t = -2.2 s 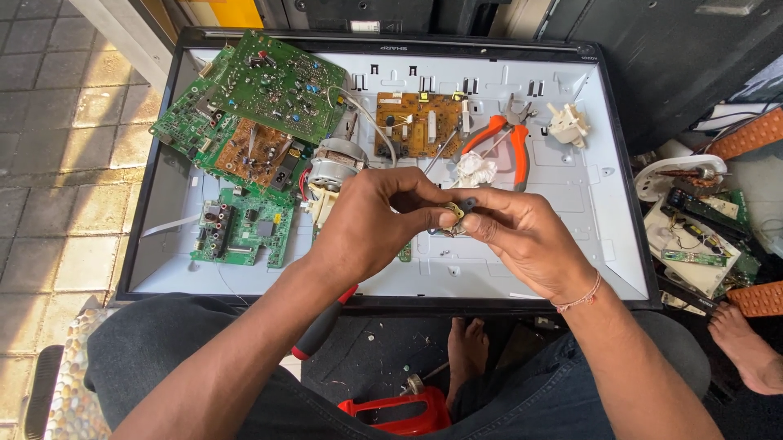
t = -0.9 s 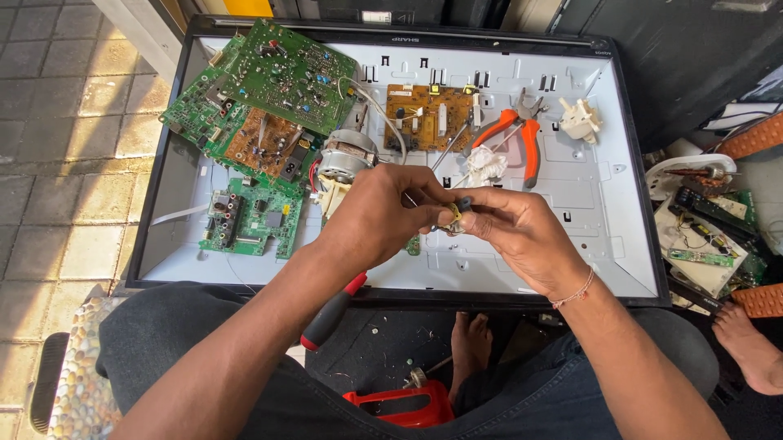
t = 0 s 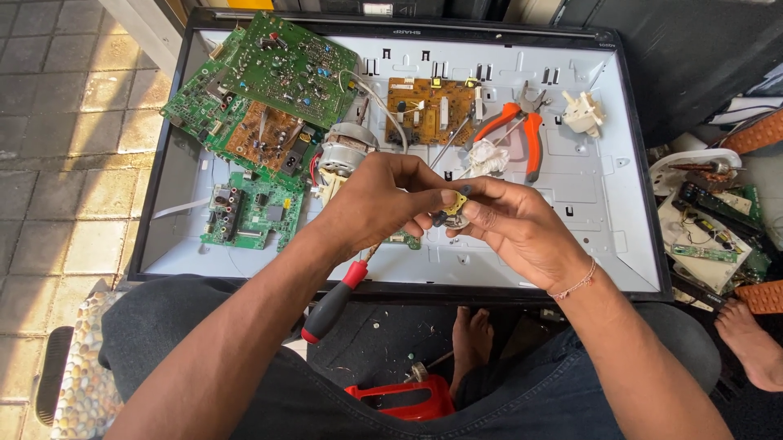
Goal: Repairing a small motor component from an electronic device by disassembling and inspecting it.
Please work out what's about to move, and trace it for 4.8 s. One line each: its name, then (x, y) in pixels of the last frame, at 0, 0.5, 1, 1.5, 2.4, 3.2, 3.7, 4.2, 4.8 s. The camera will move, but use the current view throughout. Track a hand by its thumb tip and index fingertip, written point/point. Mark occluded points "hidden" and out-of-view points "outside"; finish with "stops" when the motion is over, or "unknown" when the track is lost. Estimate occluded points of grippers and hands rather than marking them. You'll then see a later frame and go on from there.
small metal motor housing with dark bracket: (451, 216) (450, 218) (450, 219) (452, 217) (462, 205) stops
left hand: (445, 198)/(444, 193) (446, 200)/(442, 199) (445, 196)/(443, 196) (451, 195)/(454, 186) (456, 189)/(470, 175) (454, 199)/(464, 179) (455, 203)/(459, 178) stops
right hand: (466, 207)/(448, 190) (467, 206)/(445, 187) (470, 206)/(444, 187) (471, 205)/(446, 186) (475, 198)/(459, 174) (472, 198)/(459, 176) stops

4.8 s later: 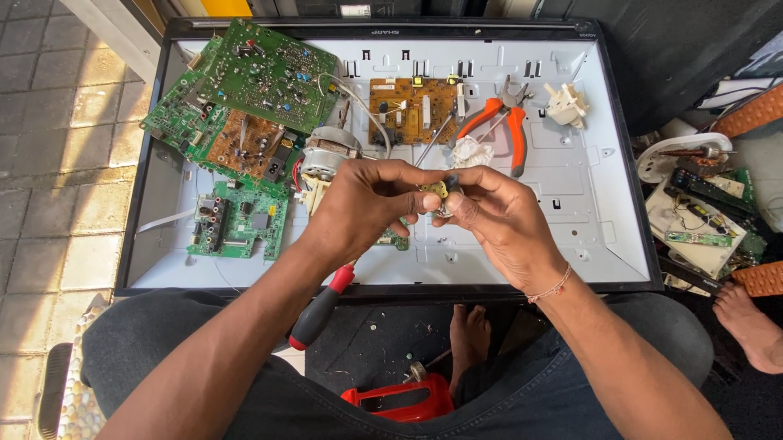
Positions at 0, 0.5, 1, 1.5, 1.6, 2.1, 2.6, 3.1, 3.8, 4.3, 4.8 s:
small metal motor housing with dark bracket: (447, 199) (443, 200) (454, 189) (459, 184) (457, 185) (459, 182) (461, 178) (460, 182) (457, 187) (454, 189) (452, 193)
small yellow perforated disc: (434, 191) (431, 198) (442, 187) (443, 181) (439, 184) (443, 182) (441, 174) (441, 180) (441, 185) stops
left hand: (440, 203)/(440, 176) (436, 212)/(434, 187) (443, 201)/(443, 171) (444, 202)/(450, 160) (442, 204)/(450, 162) (448, 204)/(446, 164) (450, 194)/(441, 159) (449, 202)/(437, 168) stops
right hand: (450, 198)/(441, 178) (441, 209)/(437, 189) (455, 193)/(445, 168) (462, 191)/(454, 163) (457, 193)/(451, 165) (455, 195)/(456, 163) (457, 195)/(465, 166) (447, 198)/(453, 170) (451, 201)/(455, 173) stops

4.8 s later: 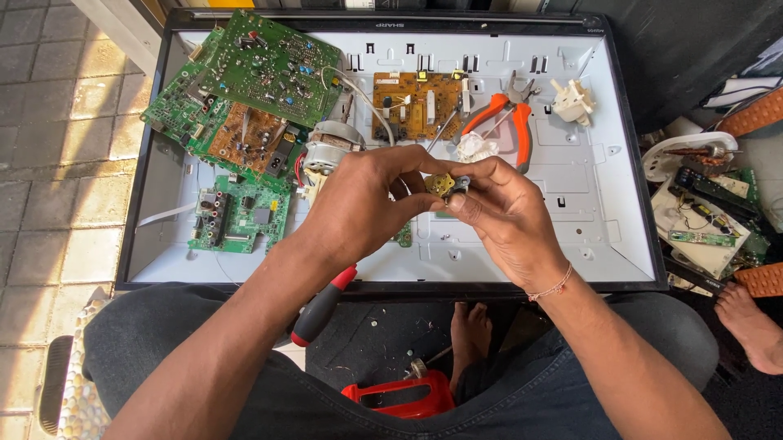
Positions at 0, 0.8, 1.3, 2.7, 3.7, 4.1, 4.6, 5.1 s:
small yellow perforated disc: (439, 185) (414, 182) (397, 180) hidden (389, 170) (367, 144) (428, 163) (433, 170)
left hand: (441, 204)/(443, 169) (413, 162)/(422, 153) (439, 185)/(439, 180) (442, 198)/(448, 191) (427, 164)/(437, 155) (367, 154)/(390, 121) (437, 172)/(434, 165) (416, 165)/(429, 162)
right hand: (454, 202)/(455, 174) (461, 192)/(460, 166) (463, 190)/(466, 165) (455, 198)/(457, 174) (464, 194)/(460, 167) stops

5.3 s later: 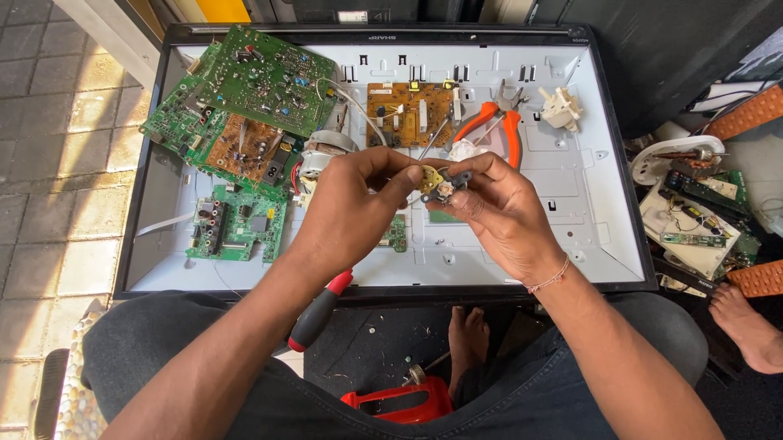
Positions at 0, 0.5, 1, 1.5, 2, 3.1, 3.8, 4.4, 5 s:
small metal motor housing with dark bracket: (447, 188) (447, 189) (446, 188) (443, 195) (451, 198) (462, 205) (469, 205) (463, 215) (467, 215)
small yellow perforated disc: (428, 178) (427, 181) (425, 187) (424, 181) (430, 191) (434, 194) (443, 183) stops
left hand: (410, 174)/(418, 176) (413, 177)/(422, 177) (411, 181)/(418, 178) (409, 176)/(420, 178) (416, 184)/(423, 177) (418, 190)/(424, 189) (427, 193)/(433, 188) (429, 192)/(429, 191) (425, 182)/(429, 184)
right hand: (457, 195)/(457, 174) (454, 195)/(454, 172) (451, 197)/(449, 174) (458, 201)/(444, 170) (443, 203)/(434, 175) (434, 208)/(433, 180) (444, 191)/(438, 182) (443, 190)/(436, 187) (457, 182)/(444, 182)

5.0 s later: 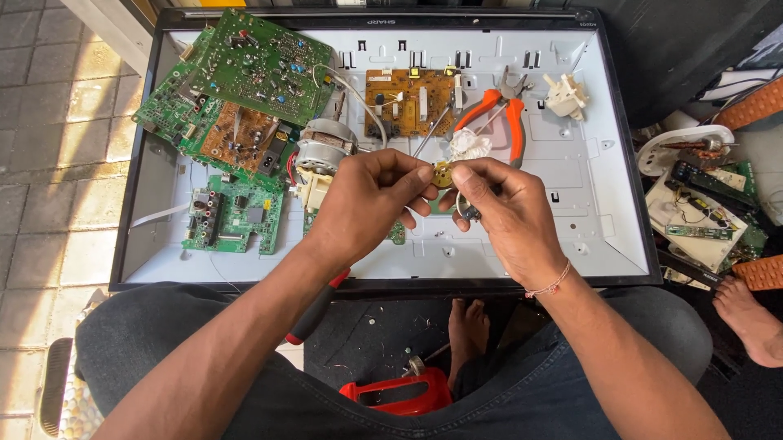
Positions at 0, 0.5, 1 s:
left hand: (426, 174)/(430, 176) (429, 181)/(430, 160) (419, 188)/(431, 181)
right hand: (459, 173)/(445, 174) (460, 172)/(450, 183) (453, 172)/(446, 190)

